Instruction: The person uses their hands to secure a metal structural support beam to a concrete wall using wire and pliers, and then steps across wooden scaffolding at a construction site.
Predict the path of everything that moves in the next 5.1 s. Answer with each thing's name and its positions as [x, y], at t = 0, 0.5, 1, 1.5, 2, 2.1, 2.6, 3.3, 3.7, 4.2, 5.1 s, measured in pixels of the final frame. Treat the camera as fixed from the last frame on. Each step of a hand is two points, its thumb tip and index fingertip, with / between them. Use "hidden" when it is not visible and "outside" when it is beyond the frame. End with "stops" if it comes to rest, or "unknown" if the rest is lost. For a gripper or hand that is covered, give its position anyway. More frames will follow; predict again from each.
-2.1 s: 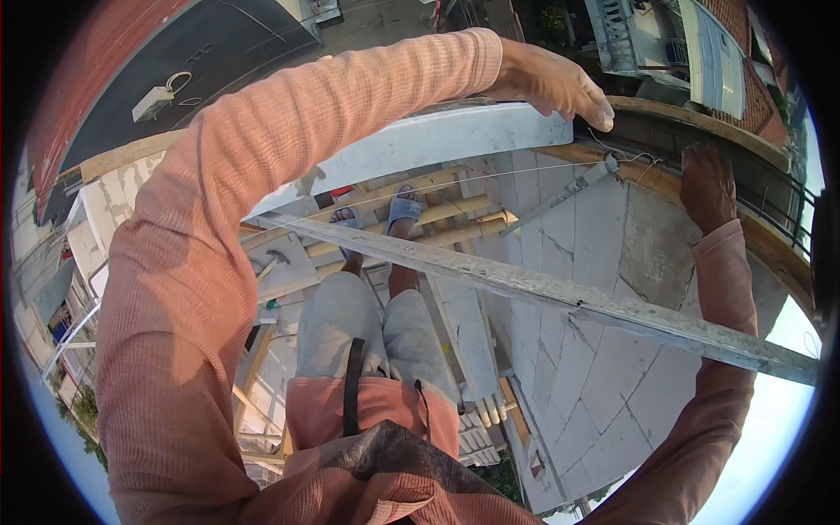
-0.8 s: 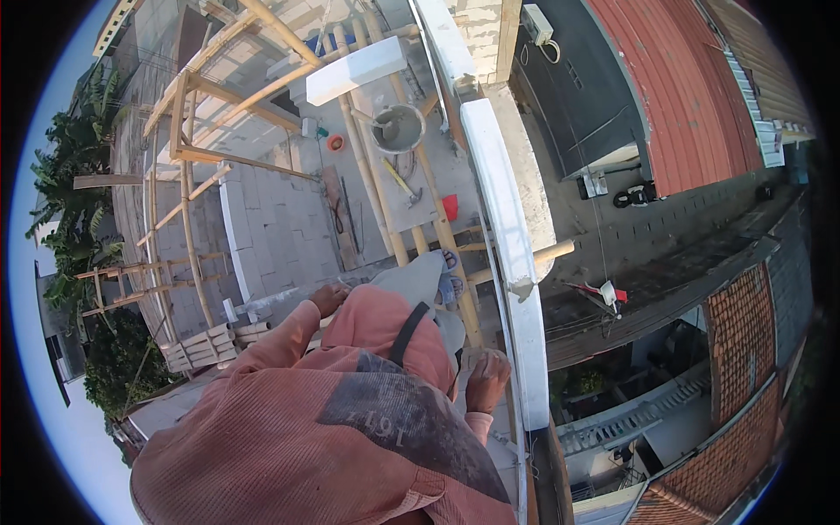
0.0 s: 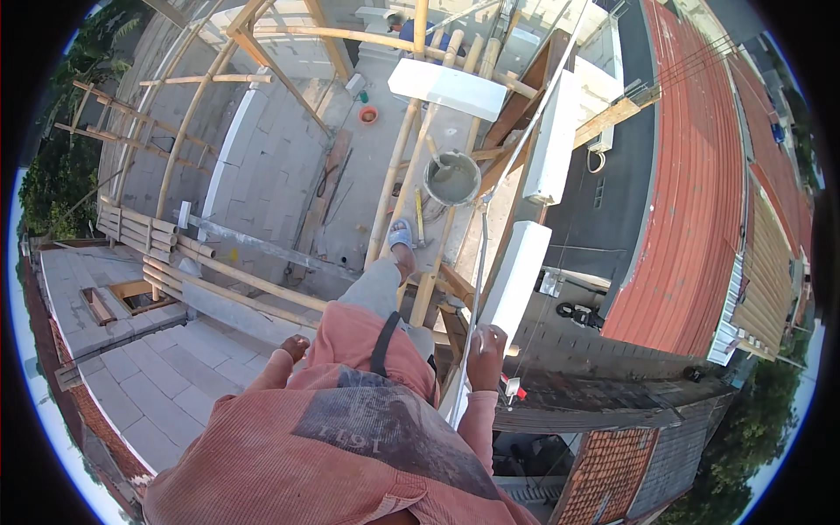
left hand: [308, 339]/[308, 337] [309, 251]/[310, 254] [294, 228]/[297, 230] [329, 29]/[324, 40] outside outside/[409, 0] outside [566, 29]/[564, 29] [559, 7]/[555, 10] [561, 3]/[560, 6] outside
right hand: [477, 332]/[481, 323] [503, 228]/[508, 219] [480, 235]/[484, 227] [500, 143]/[503, 144] [532, 103]/[532, 109] [536, 95]/[536, 101] [543, 68]/[542, 74] [507, 25]/[504, 33] [495, 21]/[492, 26] [554, 3]/[557, 6] outside

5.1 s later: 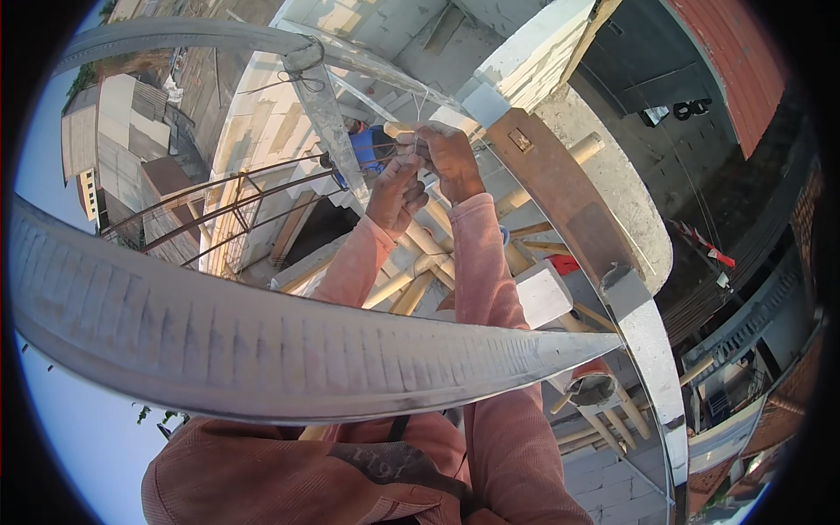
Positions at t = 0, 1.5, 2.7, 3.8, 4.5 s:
thin white string line: [420, 121] [543, 242] [435, 139] [532, 218] [538, 227]
left hand: [413, 154]/[415, 156] [368, 77]/[363, 71] [365, 95]/[367, 90] [400, 160]/[416, 145] [368, 70]/[350, 45]
right hand: [419, 121]/[411, 124] [481, 257]/[488, 240] [498, 129]/[477, 116] [421, 150]/[428, 132] [415, 137]/[416, 134]

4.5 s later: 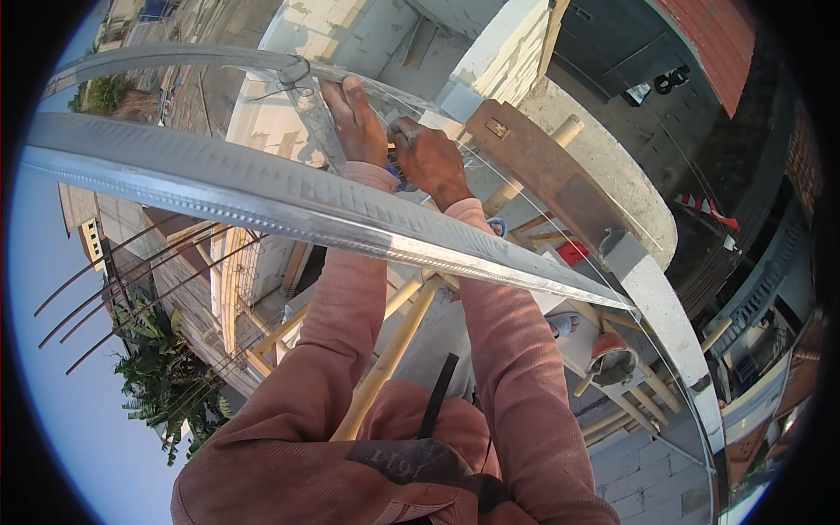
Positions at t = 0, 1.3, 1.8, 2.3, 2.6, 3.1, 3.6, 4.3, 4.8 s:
thin white string line: [518, 194] [536, 208] [553, 225] [545, 220] [548, 222] [548, 220] [537, 206] [527, 196] [528, 193]
left hand: [347, 79]/[330, 63] [342, 79]/[338, 66] [307, 74]/[331, 55] [322, 74]/[330, 61] [365, 66]/[342, 64] [335, 73]/[349, 60] [337, 94]/[353, 75] [388, 131]/[404, 119] [361, 133]/[376, 126]
right hand: [396, 134]/[398, 132] [403, 89]/[396, 84] [367, 30]/[352, 33] [331, 40]/[339, 40] [339, 42]/[344, 43] [372, 68]/[384, 62] [360, 103]/[383, 88] [361, 115]/[374, 93] [376, 104]/[375, 102]

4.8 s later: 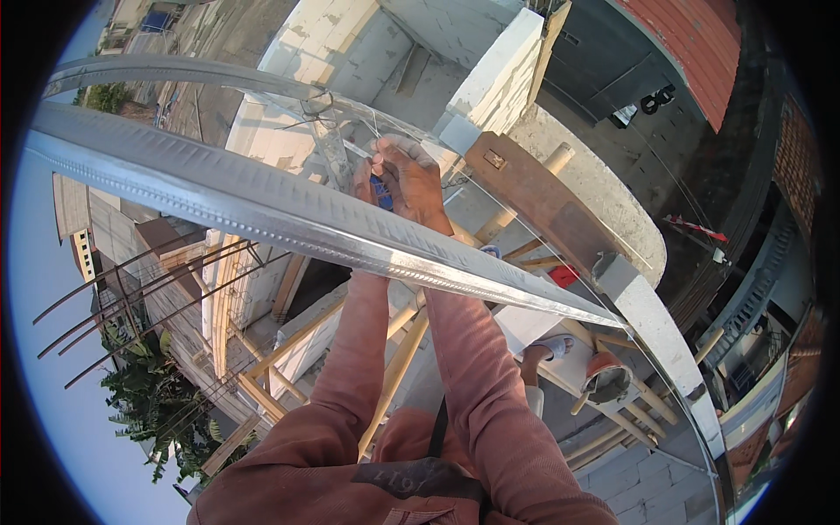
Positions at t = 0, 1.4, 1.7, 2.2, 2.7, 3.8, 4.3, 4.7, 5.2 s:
thin white string line: [525, 223] [528, 230] [523, 233] [526, 240] [556, 261] [556, 274] [522, 230] stops
left hand: [367, 165]/[381, 158] [384, 118]/[386, 124] [375, 125]/[382, 126] [379, 119]/[381, 116] [391, 135]/[419, 145] [374, 115]/[360, 120] [379, 111]/[379, 116] [382, 113]/[385, 120] [379, 123]/[384, 120]
right hand: [383, 138]/[382, 136] [386, 143]/[391, 130] [384, 142]/[388, 132] [391, 125]/[397, 124] [391, 140]/[403, 128] [391, 128]/[400, 117] [391, 129]/[404, 107] [389, 131]/[397, 116] [388, 122]/[390, 121]

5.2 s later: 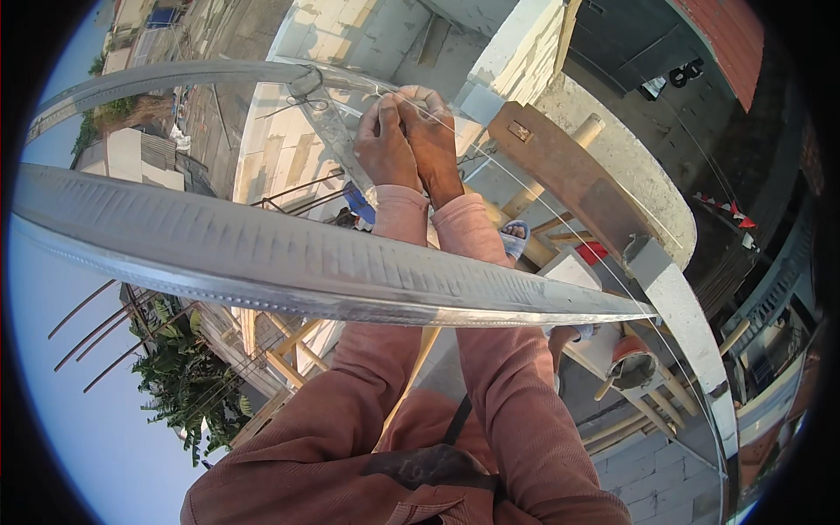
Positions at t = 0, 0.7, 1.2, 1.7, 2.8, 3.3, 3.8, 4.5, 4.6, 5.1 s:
thin white string line: [545, 206] [552, 210] [555, 216] [563, 222] hidden hidden hidden hidden hidden hidden
left hand: [388, 96]/[394, 93] [386, 90]/[380, 96] [387, 89]/[376, 97] [383, 87]/[368, 95] [480, 268]/[481, 273] [537, 294]/[538, 286] [588, 371]/[589, 352] [667, 387]/[668, 370] [658, 385]/[658, 369] [659, 415]/[663, 404]
right hand: [398, 95]/[401, 94] [472, 205]/[482, 193] [481, 258]/[491, 240] [508, 285]/[514, 270] [493, 427]/[495, 424] [458, 400]/[457, 396] [505, 407]/[504, 402] [501, 439]/[500, 429] [505, 431]/[505, 422] [528, 437]/[527, 429]

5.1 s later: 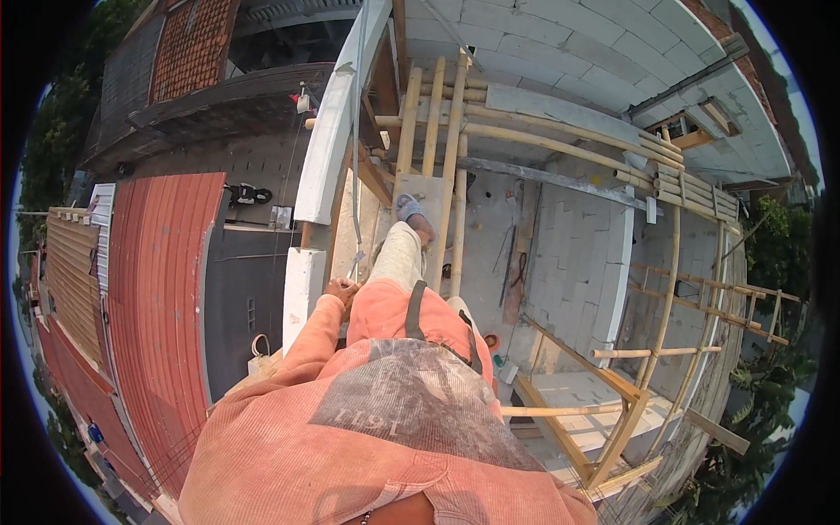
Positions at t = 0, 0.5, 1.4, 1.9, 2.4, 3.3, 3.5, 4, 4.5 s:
left hand: [359, 282]/[352, 285] [357, 266]/[355, 273] [358, 139]/[355, 146] [399, 87]/[392, 97] [422, 72]/[413, 80] [495, 45]/[488, 49] [486, 45]/[486, 53] [473, 39]/[470, 45] [479, 63]/[479, 66]
right hand: [476, 361]/[477, 358] [540, 234]/[540, 234] [501, 203]/[503, 210] [500, 126]/[498, 134] [507, 138]/[504, 146] [448, 75]/[439, 90] [461, 70]/[448, 85] [472, 44]/[468, 52] [477, 106]/[473, 112]

